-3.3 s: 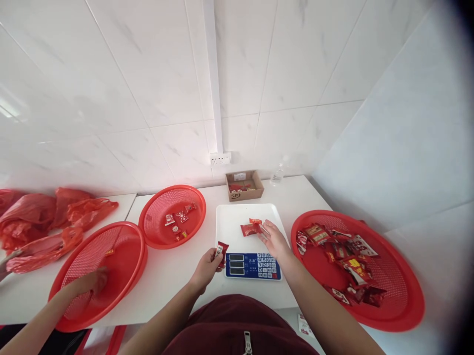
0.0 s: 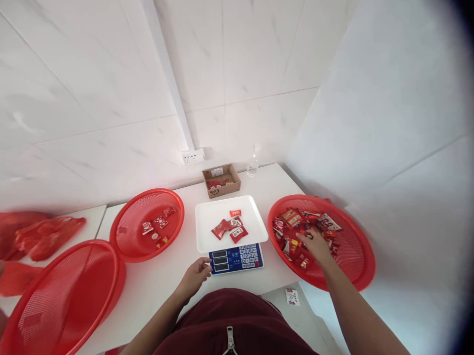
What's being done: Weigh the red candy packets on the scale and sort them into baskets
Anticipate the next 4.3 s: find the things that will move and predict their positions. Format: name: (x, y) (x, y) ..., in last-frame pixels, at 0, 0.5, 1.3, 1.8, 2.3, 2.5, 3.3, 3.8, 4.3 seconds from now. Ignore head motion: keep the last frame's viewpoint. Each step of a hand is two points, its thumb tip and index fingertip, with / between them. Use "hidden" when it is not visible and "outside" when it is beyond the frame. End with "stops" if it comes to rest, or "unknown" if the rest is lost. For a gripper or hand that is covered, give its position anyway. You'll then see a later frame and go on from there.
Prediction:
left hand: (214, 267)/(212, 263) (209, 269)/(209, 265) (205, 272)/(207, 267) (200, 275)/(202, 269) (204, 281)/(206, 277) (207, 283)/(208, 278) (242, 274)/(239, 270) (235, 277)/(232, 273) (222, 281)/(221, 277)
right hand: (296, 233)/(298, 234) (232, 221)/(233, 216) (227, 236)/(223, 224) (243, 236)/(242, 230) (283, 254)/(285, 251) (290, 257)/(290, 255) (302, 252)/(298, 246) (283, 229)/(284, 229) (270, 229)/(267, 227)

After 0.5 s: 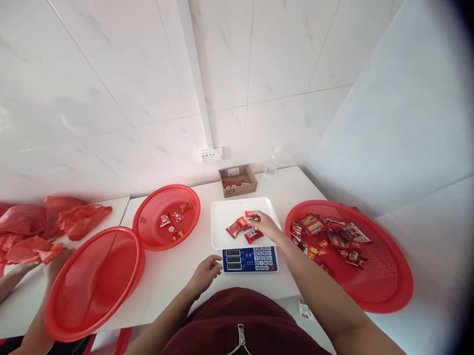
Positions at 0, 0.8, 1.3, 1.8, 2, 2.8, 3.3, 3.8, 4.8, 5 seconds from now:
left hand: (224, 265)/(223, 261) (220, 268)/(221, 263) (215, 270)/(216, 265) (218, 276)/(219, 273) (221, 278)/(222, 274) (257, 275)/(254, 271) (250, 277)/(247, 273) (237, 279)/(234, 275) (231, 271)/(230, 267) (230, 269)/(229, 266)
right hand: (249, 221)/(249, 217) (242, 236)/(239, 223) (259, 238)/(258, 231) (302, 261)/(304, 258) (309, 265)/(309, 263) (323, 261)/(318, 255) (304, 234)/(305, 235) (289, 233)/(285, 230) (305, 244)/(301, 242) (297, 240)/(293, 237)

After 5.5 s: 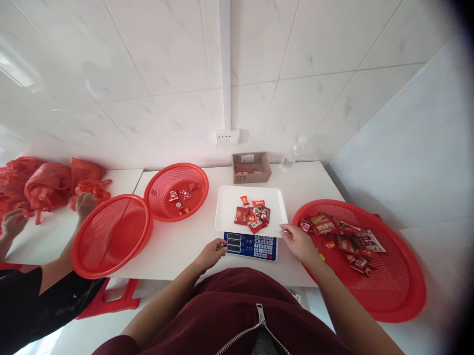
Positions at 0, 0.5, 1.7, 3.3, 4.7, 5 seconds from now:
red plastic basket: (176, 191) (176, 191) (181, 221) (99, 244) stops
red plastic basket: (112, 236) (112, 236) (115, 215) (183, 208) stops
red candy packet: (241, 215) (241, 215) (241, 215) (239, 214) (178, 204) (178, 204)
left hand: (228, 248)/(228, 246) (219, 249)/(220, 245) (157, 207)/(155, 202) (179, 244)/(192, 237) (184, 246)/(194, 238) (185, 246)/(192, 238)
right hand: (281, 232)/(277, 227) (259, 226)/(254, 222) (270, 233)/(268, 228) (232, 217)/(236, 203) (255, 212)/(257, 202) (263, 209)/(263, 199)

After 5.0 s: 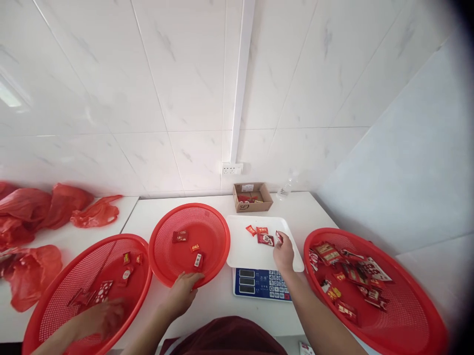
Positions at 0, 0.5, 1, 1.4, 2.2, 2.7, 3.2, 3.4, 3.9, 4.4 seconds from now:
small orange candy packet: (261, 230) (260, 228) (262, 234) (230, 252) hidden hidden hidden hidden hidden hidden
red candy packet with round white logo: (265, 240) (254, 248) (242, 258) (231, 266) (205, 257) (193, 253) stops
dark red square candy packet: (280, 239) (197, 234) stops
large red and yellow snack packet: (327, 253) (327, 253) (327, 253) (327, 253) (327, 253) (327, 253) (338, 261) (328, 288) (323, 302) (322, 301)
left hand: (196, 290)/(204, 278) (194, 292)/(205, 279) (203, 289)/(207, 271) (240, 274)/(238, 268) (197, 248)/(199, 242) (233, 256)/(234, 253) (278, 267)/(273, 269) (326, 282)/(314, 278) (338, 287)/(323, 283) (333, 286)/(319, 282)
right hand: (275, 240)/(273, 229) (250, 238)/(248, 227) (261, 234)/(258, 234) (231, 243)/(229, 243) (236, 229)/(228, 225) (335, 274)/(336, 266) (349, 262)/(344, 266) (359, 297)/(357, 303) (357, 287)/(346, 267) (375, 276)/(367, 268)

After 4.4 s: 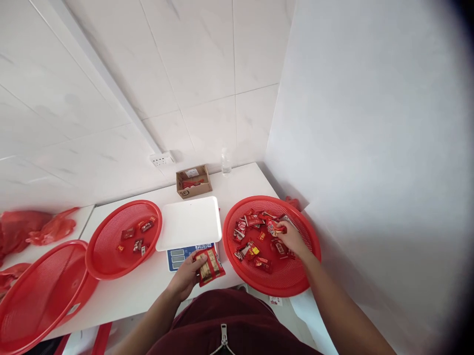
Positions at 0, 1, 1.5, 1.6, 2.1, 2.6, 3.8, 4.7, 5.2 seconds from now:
large red and yellow snack packet: (209, 266) (211, 265) (208, 266) (207, 267) (180, 236) (175, 231) stops
red KitKat packet: hidden hidden hidden hidden hidden hidden (241, 225) (244, 227) (258, 224)
left hand: (209, 254)/(208, 252) (211, 253)/(211, 251) (207, 254)/(207, 252) (206, 254)/(205, 253) (173, 235)/(174, 231) (143, 264)/(154, 251) (155, 267)/(162, 261) (155, 271)/(163, 263) (157, 271)/(164, 263)
right hand: (278, 233)/(275, 227) (266, 248)/(262, 245) (251, 247)/(250, 242) (248, 246)/(250, 243) (247, 249)/(248, 244) (252, 242)/(254, 241) (235, 229)/(248, 226) (242, 231)/(245, 227) (245, 227)/(252, 223)

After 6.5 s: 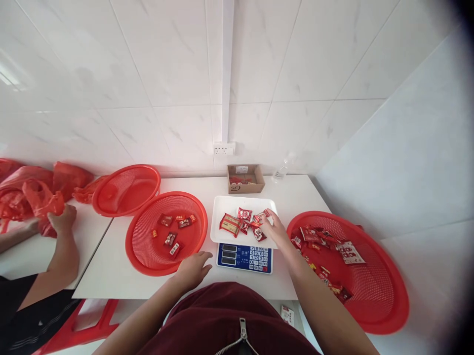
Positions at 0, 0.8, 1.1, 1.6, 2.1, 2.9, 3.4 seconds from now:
left hand: (209, 265)/(213, 257) (206, 269)/(209, 263) (209, 271)/(213, 264) (205, 276)/(209, 268) (206, 277)/(210, 268) (188, 257)/(188, 248) unknown
right hand: (262, 215)/(264, 209) (291, 249)/(291, 244) (274, 254)/(272, 248) (256, 243)/(255, 237) (258, 235)/(253, 227) (284, 257)/(291, 247) (283, 256)/(292, 247)

